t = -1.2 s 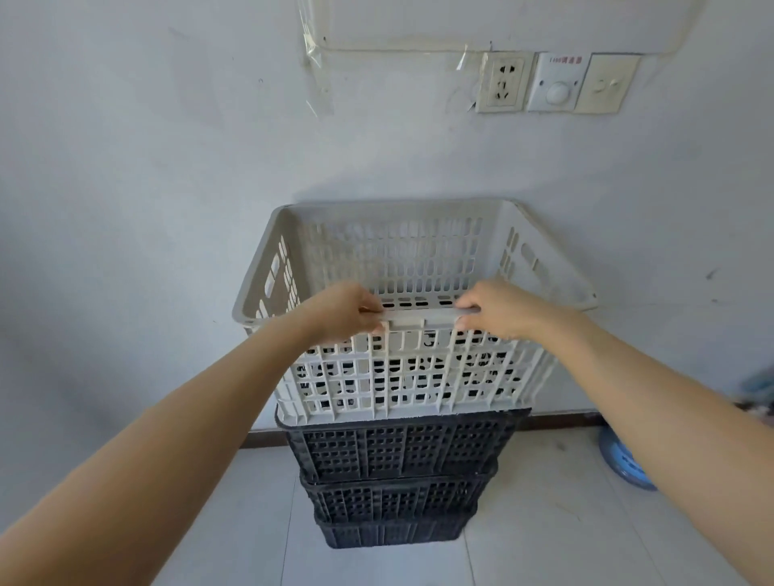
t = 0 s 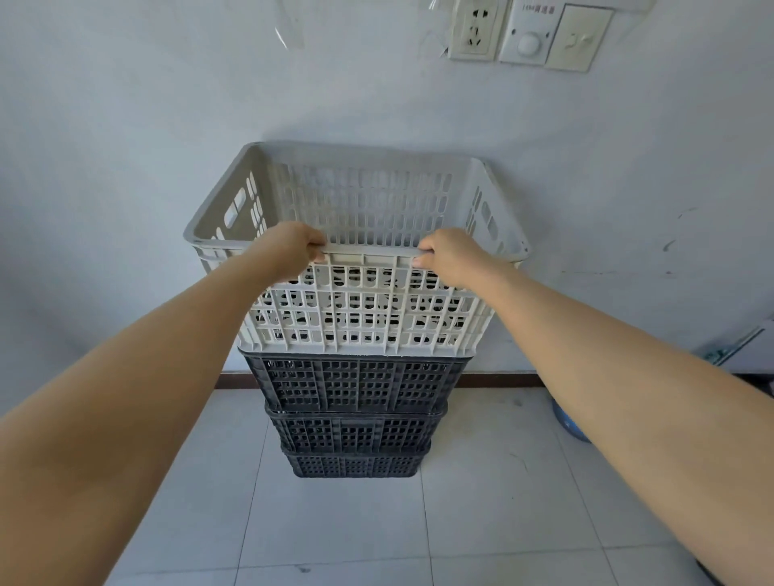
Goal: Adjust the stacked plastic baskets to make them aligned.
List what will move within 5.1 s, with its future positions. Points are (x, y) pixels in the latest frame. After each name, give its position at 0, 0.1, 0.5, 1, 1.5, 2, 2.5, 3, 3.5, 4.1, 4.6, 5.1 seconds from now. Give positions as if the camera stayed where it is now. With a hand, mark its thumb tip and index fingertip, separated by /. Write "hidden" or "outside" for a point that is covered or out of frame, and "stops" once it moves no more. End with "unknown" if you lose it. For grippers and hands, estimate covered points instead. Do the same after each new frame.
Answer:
white plastic basket: (360, 256) (360, 254) (365, 255) (369, 254) (370, 254) (368, 251) (375, 244) stops
left hand: (316, 245)/(323, 245) (319, 248)/(322, 247) (321, 250)/(322, 251) (325, 252)/(328, 259) (327, 253)/(330, 251) (323, 250)/(324, 232) (309, 346)/(306, 334) (288, 420)/(279, 397) (294, 427)/(259, 401) (298, 421)/(278, 403) (296, 419)/(278, 414) (297, 418)/(276, 404)
right hand: (414, 260)/(434, 265) (414, 261)/(435, 266) (417, 261)/(436, 266) (422, 260)/(435, 263) (422, 260)/(434, 260) (417, 258)/(422, 266) (409, 335)/(410, 321) (412, 402)/(422, 380) (413, 414)/(438, 400) (414, 411)/(445, 396) (412, 409)/(447, 395) (424, 405)/(454, 398)

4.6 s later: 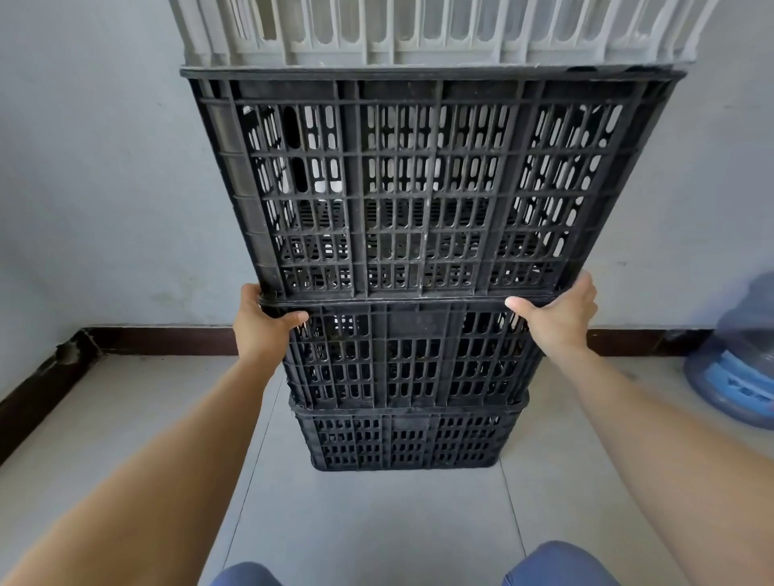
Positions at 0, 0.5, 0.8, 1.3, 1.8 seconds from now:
left hand: (304, 312)/(273, 297) (306, 304)/(271, 284) (307, 299)/(274, 283) (310, 334)/(258, 321) (318, 367)/(311, 367)
right hand: (509, 296)/(571, 272) (532, 285)/(585, 276) (533, 284)/(580, 277) (511, 324)/(546, 328) (505, 341)/(528, 346)

